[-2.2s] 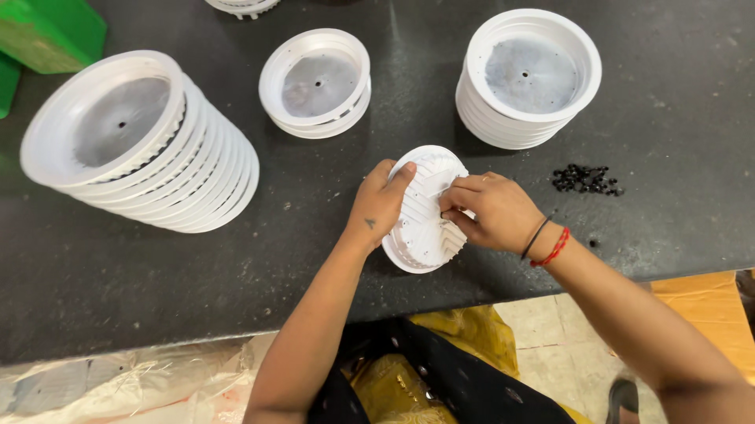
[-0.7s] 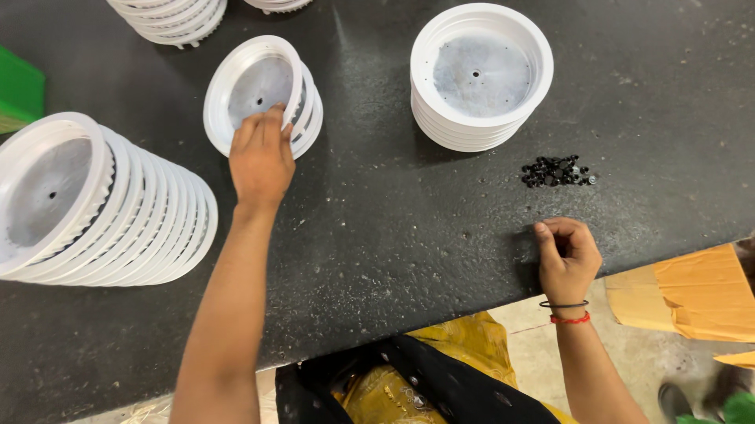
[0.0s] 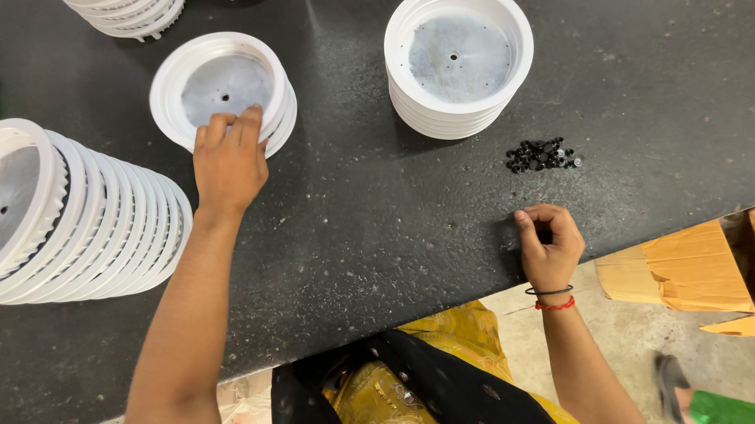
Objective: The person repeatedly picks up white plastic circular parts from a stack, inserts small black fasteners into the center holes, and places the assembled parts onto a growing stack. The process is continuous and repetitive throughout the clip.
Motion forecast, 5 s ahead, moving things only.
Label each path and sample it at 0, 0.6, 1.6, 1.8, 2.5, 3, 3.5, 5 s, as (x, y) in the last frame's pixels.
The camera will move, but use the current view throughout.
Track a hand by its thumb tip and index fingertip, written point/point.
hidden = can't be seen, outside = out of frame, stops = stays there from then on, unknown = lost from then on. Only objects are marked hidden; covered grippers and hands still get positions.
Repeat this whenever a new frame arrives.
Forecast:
white plastic round housing: (458, 51) (458, 51) (377, 222) (382, 234) (383, 233) (319, 196) (189, 78) (188, 96)
white plastic round housing: hidden hidden (449, 57) (449, 57) (449, 57) (449, 57) (449, 57) (378, 200)
small black fastener: hidden hidden (503, 180) (413, 217) (384, 230) (344, 204) hidden hidden
left hand: (265, 144)/(259, 107) (323, 135)/(305, 86) (306, 213)/(329, 198) (320, 230)/(343, 217) (325, 233)/(342, 224) (281, 227)/(289, 214) (235, 114)/(224, 93) (323, 191)/(344, 185)
right hand: (521, 212)/(530, 218) (517, 203)/(525, 204) (506, 185)/(507, 179) (428, 220)/(425, 212) (386, 226)/(390, 216) (441, 227)/(447, 226) (477, 212)/(483, 213) (511, 179)/(508, 174)

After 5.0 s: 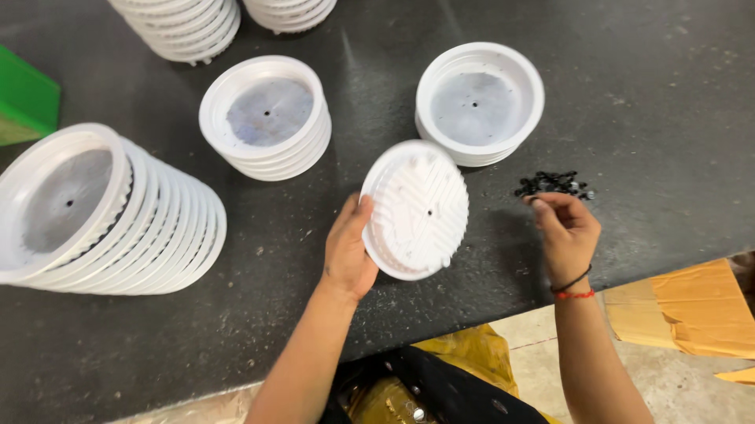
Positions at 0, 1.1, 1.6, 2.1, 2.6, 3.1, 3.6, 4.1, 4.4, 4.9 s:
white plastic round housing: (415, 210) (404, 229) (344, 160) (260, 91) (262, 85) stops
white plastic round housing: (479, 99) (479, 99) (479, 99) (479, 99) (479, 99) (479, 99) (483, 90) (435, 119) (403, 237) (422, 244)
small black fastener: (527, 200) (411, 225) (370, 170) hidden hidden hidden hidden hidden hidden hidden
small black fastener: hidden hidden hidden hidden hidden hidden hidden hidden (533, 187) (514, 190)
left hand: (366, 198)/(383, 195) (354, 220)/(374, 210) (322, 197)/(322, 181) (289, 122)/(285, 100) (273, 130)/(282, 109) (290, 132)/(292, 110) (477, 151)/(478, 137) (402, 136)/(402, 129) (351, 208)/(369, 202) (368, 217)/(395, 215)
right hand: (537, 203)/(535, 198) (413, 221)/(417, 213) (492, 212)/(500, 210) (504, 216)/(516, 219) (520, 209)/(530, 213) (523, 197)/(540, 190) (519, 191)/(532, 190) (527, 191)/(536, 185) (536, 195)/(542, 185) (518, 195)/(518, 189)

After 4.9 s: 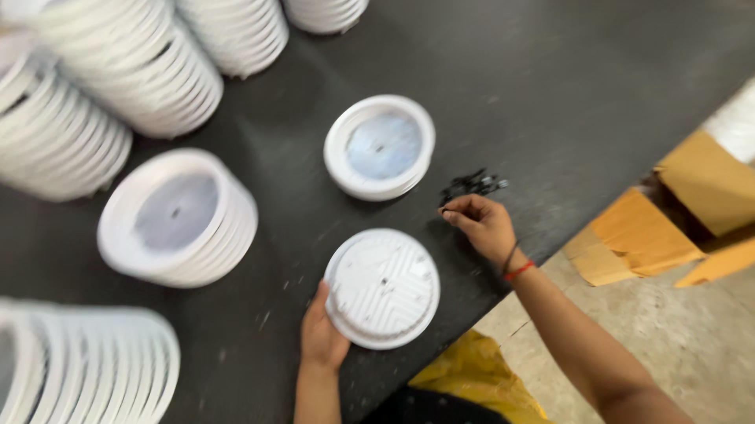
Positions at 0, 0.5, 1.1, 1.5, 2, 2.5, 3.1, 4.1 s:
white plastic round housing: (382, 289) (379, 288) (378, 288) (336, 271) (149, 202) (160, 209) stops
white plastic round housing: (380, 145) (380, 145) (380, 145) (380, 145) (380, 145) (380, 145) (386, 143) (373, 287)
small black fastener: (442, 211) (385, 282) (386, 281) (359, 269) hidden hidden hidden hidden
left hand: (323, 283)/(348, 270) (324, 280)/(348, 267) (325, 279)/(348, 267) (297, 286)/(306, 273) (194, 218)/(181, 200) (294, 231)/(281, 203) (396, 178)/(395, 165) (316, 291)/(331, 280)
right hand: (448, 214)/(446, 209) (386, 279)/(384, 275) (387, 279)/(390, 266) (430, 233)/(433, 232) (448, 235)/(453, 233) (462, 212)/(467, 207) (446, 207)/(455, 203) (376, 280)/(371, 276)

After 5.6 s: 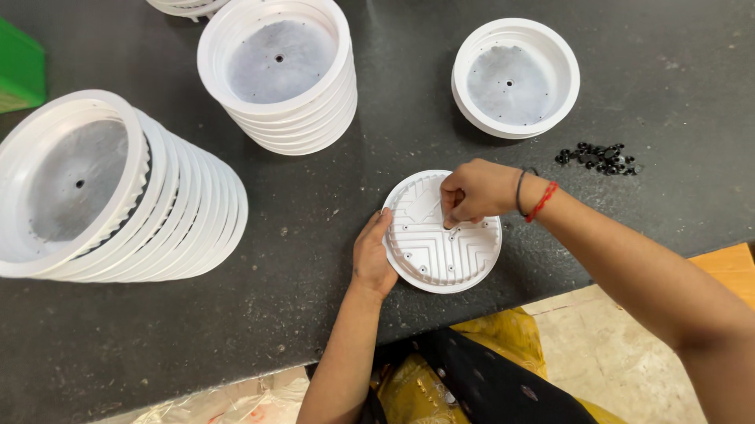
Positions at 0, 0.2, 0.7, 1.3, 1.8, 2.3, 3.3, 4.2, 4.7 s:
white plastic round housing: (441, 231) (443, 230) (438, 228) (265, 18) (264, 38) stops
white plastic round housing: (516, 78) (516, 78) (516, 78) (516, 78) (516, 78) (519, 80) (452, 223) (449, 223) outside
small black fastener: hidden hidden hidden hidden hidden (549, 162) (458, 218) (455, 217) hidden
left hand: (385, 211)/(402, 203) (386, 211)/(404, 203) (386, 210)/(400, 200) (303, 56)/(295, 32) (407, 124)/(409, 106) (505, 130)/(514, 117) (397, 204)/(415, 199) (396, 204)/(412, 198) (316, 46)/(294, 19)
right hand: (451, 224)/(456, 219) (450, 223)/(454, 218) (511, 206)/(518, 205) (524, 211)/(531, 213) (546, 168)/(560, 160) (554, 166)/(562, 166) (464, 217)/(462, 210) (474, 201)/(477, 196) (525, 196)/(534, 198)

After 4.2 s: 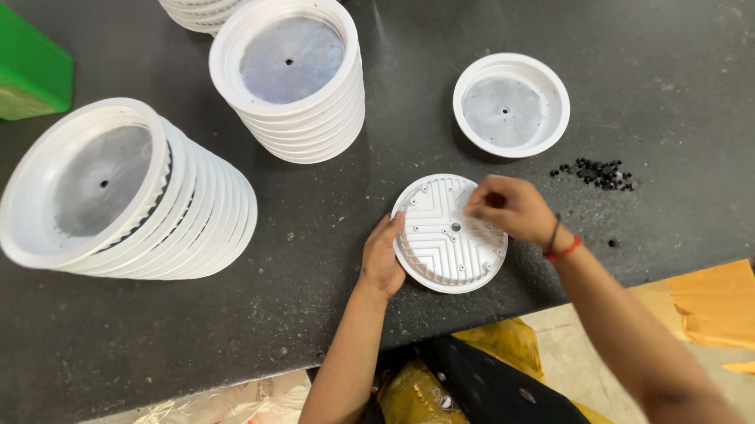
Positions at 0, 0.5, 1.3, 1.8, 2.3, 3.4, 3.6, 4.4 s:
white plastic round housing: (449, 233) (310, 5) (279, 42) (270, 45) stops
white plastic round housing: (511, 106) (511, 106) (511, 106) (511, 106) (502, 153) (429, 216) (430, 214) (346, 32)
small black fastener: hidden hidden hidden hidden (534, 192) (434, 212) (434, 209) hidden
left hand: (399, 213)/(414, 208) (330, 64)/(311, 39) (303, 97)/(315, 59) (420, 143)/(422, 111) (507, 199)/(502, 186) (372, 207)/(391, 195) (372, 207)/(391, 196) (355, 98)/(335, 74)
right hand: (474, 213)/(477, 208) (524, 210)/(533, 211) (544, 197)/(553, 202) (556, 191)/(568, 180) (539, 192)/(550, 188) (438, 208)/(438, 204) (435, 207)/(442, 200) (505, 211)/(513, 217)

